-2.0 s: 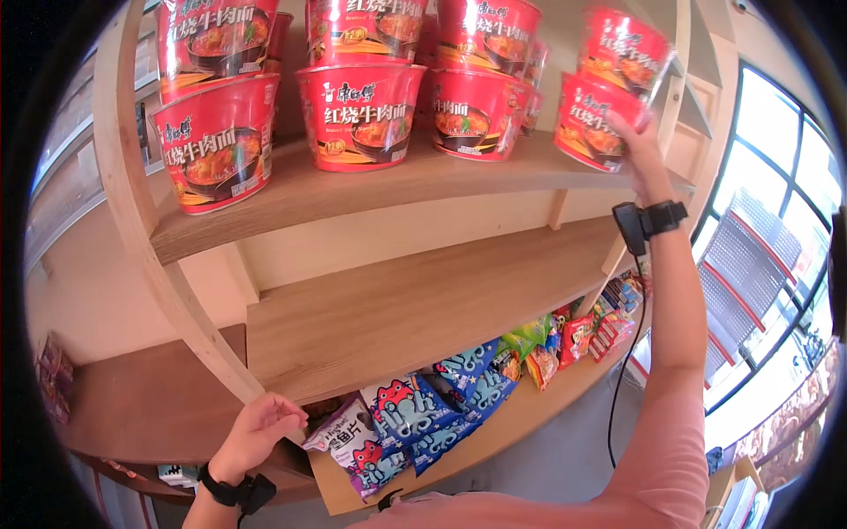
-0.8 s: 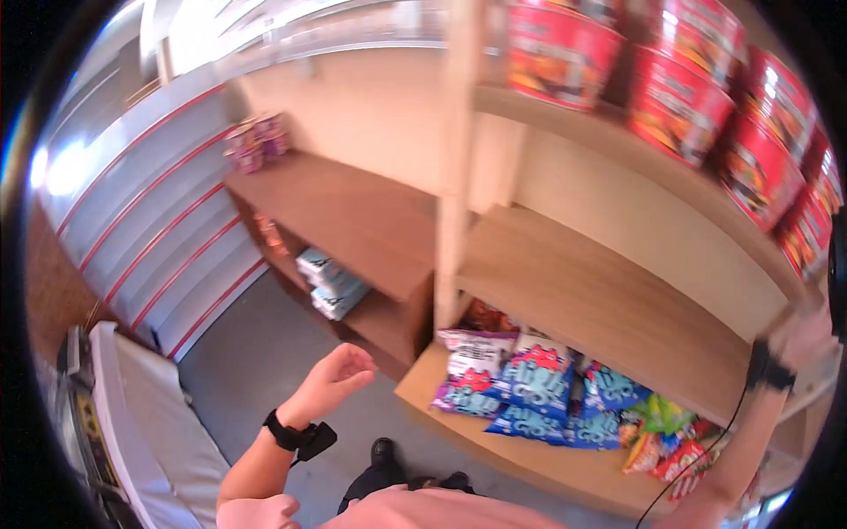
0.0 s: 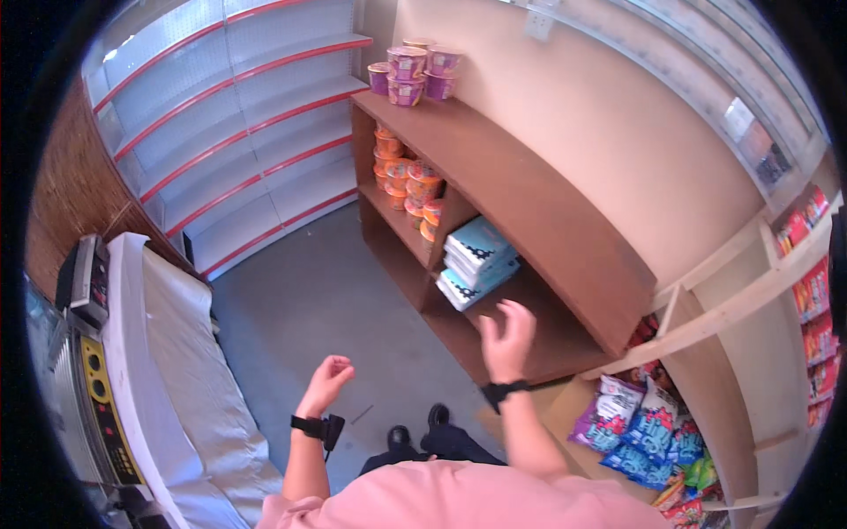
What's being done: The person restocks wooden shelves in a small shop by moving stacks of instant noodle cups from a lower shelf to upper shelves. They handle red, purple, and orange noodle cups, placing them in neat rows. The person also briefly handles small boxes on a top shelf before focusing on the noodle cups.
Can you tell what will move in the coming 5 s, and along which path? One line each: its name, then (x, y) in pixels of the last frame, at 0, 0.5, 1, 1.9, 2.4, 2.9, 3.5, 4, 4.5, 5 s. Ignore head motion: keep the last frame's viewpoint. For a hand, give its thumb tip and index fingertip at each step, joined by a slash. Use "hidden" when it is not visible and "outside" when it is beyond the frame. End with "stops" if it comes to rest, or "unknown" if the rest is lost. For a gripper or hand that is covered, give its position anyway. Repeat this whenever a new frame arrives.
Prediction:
stack of two purple noodle cups: (442, 74) (442, 74) (442, 74) (453, 64) (454, 67) (473, 107) (338, 199) (224, 461) outside hidden
stack of two purple noodle cups: (406, 75) (406, 75) (406, 75) (413, 72) (414, 71) (414, 73) (387, 51) (396, 78) (623, 137) (683, 133)
left hand: (353, 368)/(350, 363) (299, 243)/(298, 232) (334, 138)/(335, 136) (392, 84)/(392, 93) (395, 86)/(393, 89) (394, 86)/(393, 89) (368, 60)/(369, 64) (366, 90)/(364, 96) (538, 133)/(536, 136) (608, 124)/(613, 138)
right hand: (490, 318)/(505, 307) (538, 259)/(543, 261) (491, 178)/(494, 181) (476, 89)/(468, 98) (470, 97)/(464, 102) (478, 147)/(467, 151) (304, 248)/(305, 244) (199, 449)/(202, 438) outside unknown

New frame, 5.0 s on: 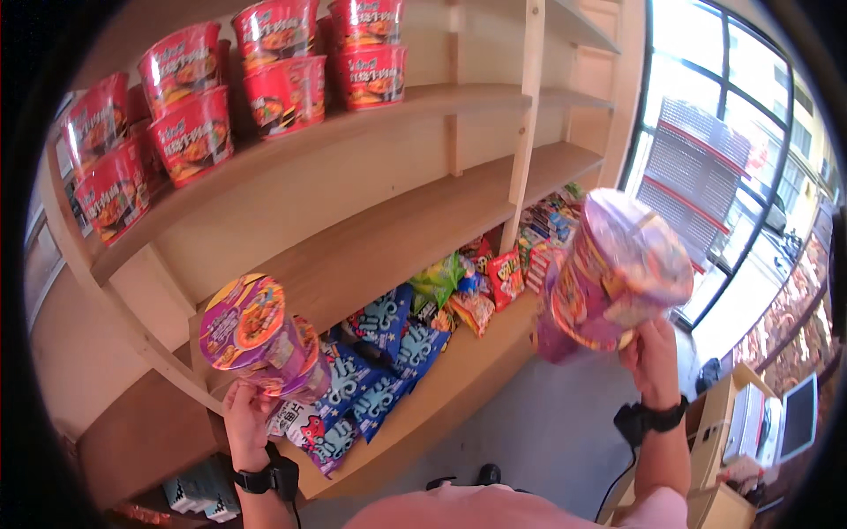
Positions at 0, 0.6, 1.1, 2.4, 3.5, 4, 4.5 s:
stack of two purple noodle cups: (609, 278) (496, 50) (430, 55) (463, 52) hidden hidden hidden
stack of two purple noodle cups: (265, 341) (272, 321) (281, 314) (477, 132) (445, 44) (417, 56) (417, 56)
left hand: (247, 380)/(256, 383) (259, 375)/(266, 376) (269, 377)/(276, 373) (441, 141)/(454, 150) (461, 37)/(459, 45) (439, 53)/(429, 61) (450, 63)/(441, 68)
right hand: (638, 314)/(629, 324) (525, 58)/(522, 60) (447, 56)/(448, 59) (524, 151)/(495, 121) (492, 36)/(457, 42) (455, 49)/(432, 57) (458, 52)/(431, 67)

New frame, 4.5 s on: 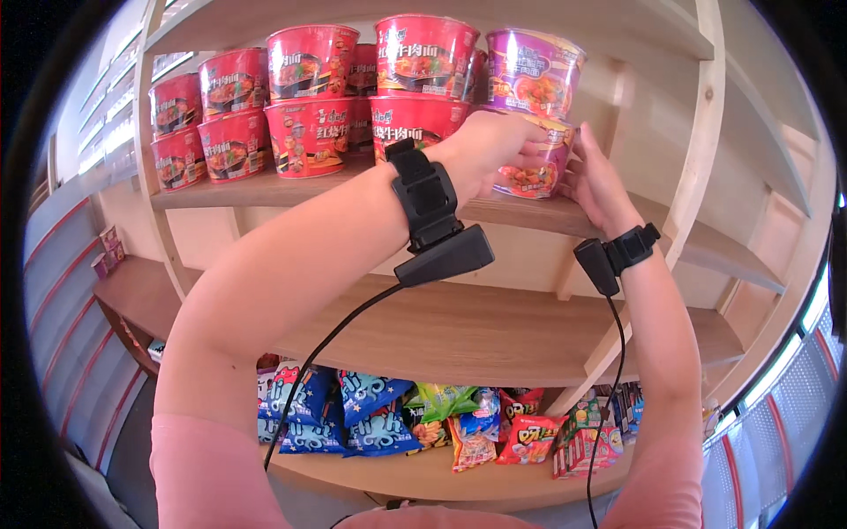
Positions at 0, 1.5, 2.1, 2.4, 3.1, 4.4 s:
left hand: (546, 132)/(539, 139) (108, 459)/(107, 456) (113, 369)/(111, 369) (101, 370)/(99, 369) (89, 266)/(90, 272) (92, 259)/(91, 262)
right hand: (586, 123)/(555, 137) (515, 308)/(504, 308) (181, 363)/(184, 378) (162, 332)/(164, 344) (140, 280)/(140, 285) (130, 241)/(128, 246)

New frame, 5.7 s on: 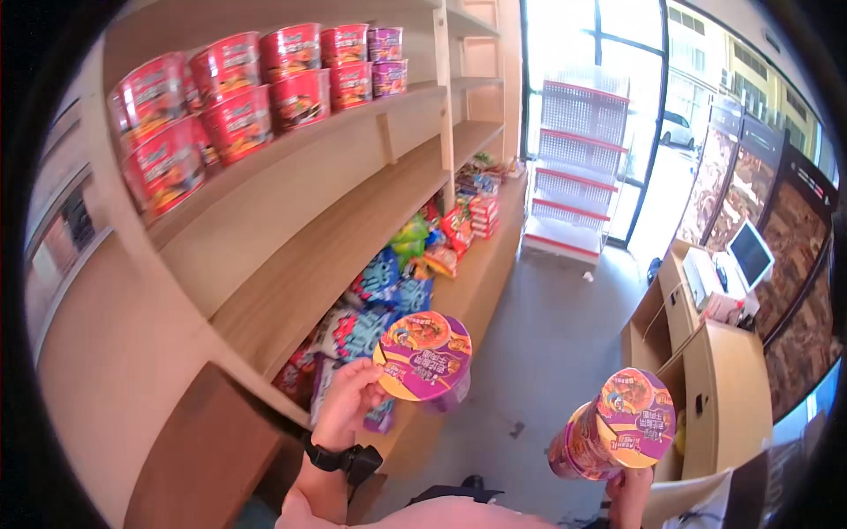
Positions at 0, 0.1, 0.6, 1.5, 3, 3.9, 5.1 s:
stack of two purple noodle cups: (614, 426) (619, 426) (606, 352) (543, 206) (465, 128) (383, 62) (378, 62)
single purple noodle cup: (426, 360) (429, 346) (428, 193) (327, 84) (387, 73) stops
left hand: (376, 366)/(377, 372) (382, 354)/(382, 362) (377, 195)/(387, 203) (317, 63)/(317, 61) (491, 170)/(431, 141) (392, 71)/(334, 68) (452, 185)/(425, 159)
right hand: (626, 460)/(628, 447) (626, 459)/(624, 451) (620, 373)/(616, 371) (558, 222)/(554, 217) (477, 132)/(476, 140) (508, 179)/(510, 183) (491, 214)/(492, 219)

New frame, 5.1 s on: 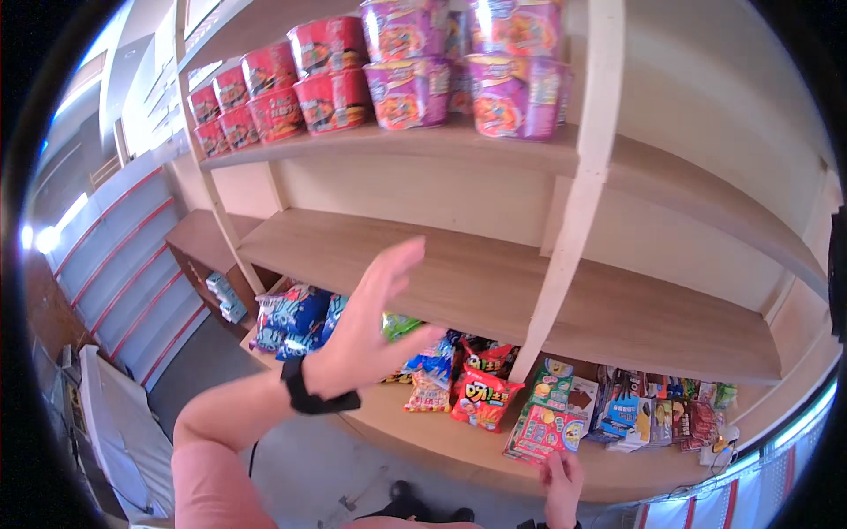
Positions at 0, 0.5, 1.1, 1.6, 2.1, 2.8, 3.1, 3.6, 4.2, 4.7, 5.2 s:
stack of two orange noodle cups: hidden hidden hidden hidden hidden (213, 278) (213, 278) (225, 294) (218, 289) (208, 285) (182, 278)
left hand: (431, 326)/(416, 244) (251, 447)/(242, 427) (210, 450)/(202, 437) (182, 404)/(179, 402) (216, 487)/(220, 493) (163, 332)/(162, 331) (157, 379)/(155, 383) (153, 365)/(153, 367) (152, 335)/(154, 333) (159, 328)/(161, 325) (174, 307)/(181, 305)
right hand: (555, 456)/(550, 460) (479, 194)/(503, 144) (465, 167)/(498, 132) (184, 354)/(189, 355) (223, 351)/(228, 353) (196, 309)/(198, 313) (222, 309)/(223, 315) (242, 315)/(244, 322) (233, 317)/(235, 317) (221, 320)/(224, 318) (196, 315)/(199, 314)

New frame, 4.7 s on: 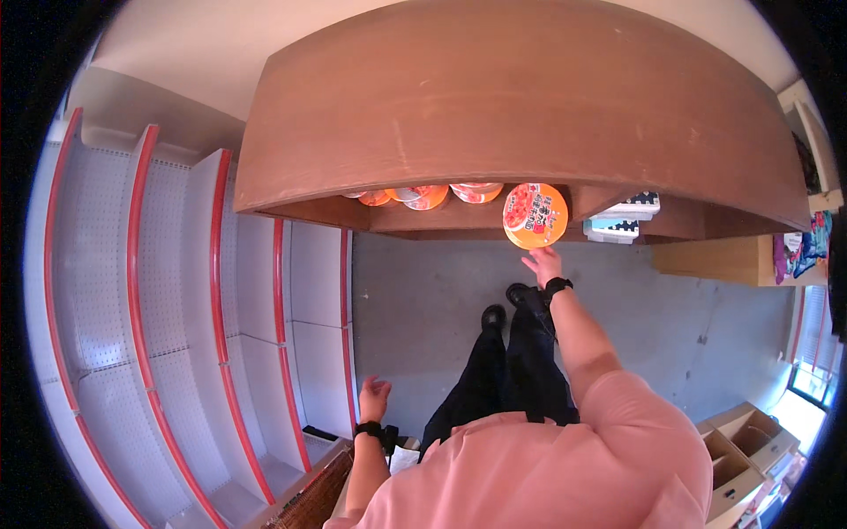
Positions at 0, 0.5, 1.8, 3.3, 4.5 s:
stack of two orange noodle cups: (535, 216) (506, 277) (358, 383) (342, 395) outside
stack of two orange noodle cups: (476, 192) (476, 192) (475, 185) (488, 178) (775, 391)
left hand: (387, 385)/(376, 376) (430, 334)/(420, 309) (372, 384)/(378, 366) (363, 401)/(369, 382) (403, 395)/(453, 307)
right hand: (533, 251)/(532, 243) (520, 297)/(515, 288) (493, 154)/(489, 160) (480, 193)/(480, 185) (733, 420)/(729, 403)

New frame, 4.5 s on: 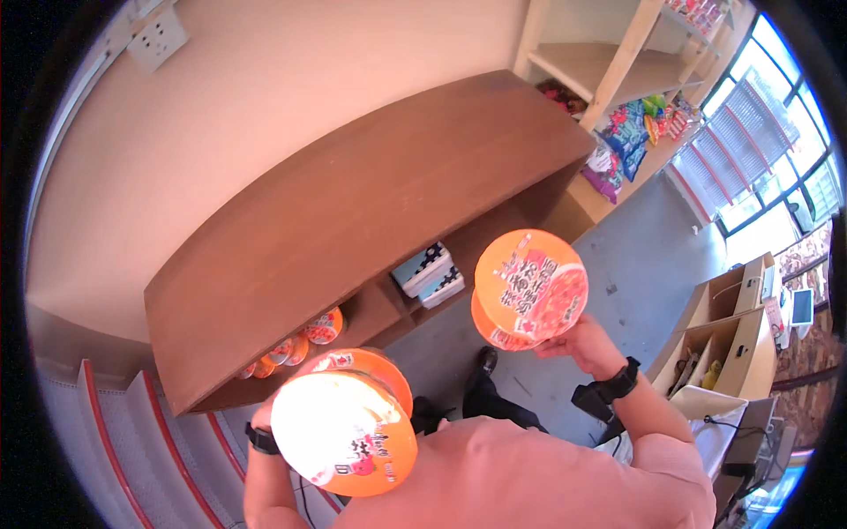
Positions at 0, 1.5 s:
stack of two orange noodle cups: (528, 291) (527, 118)
right hand: (551, 330)/(537, 325) (544, 153)/(543, 171)

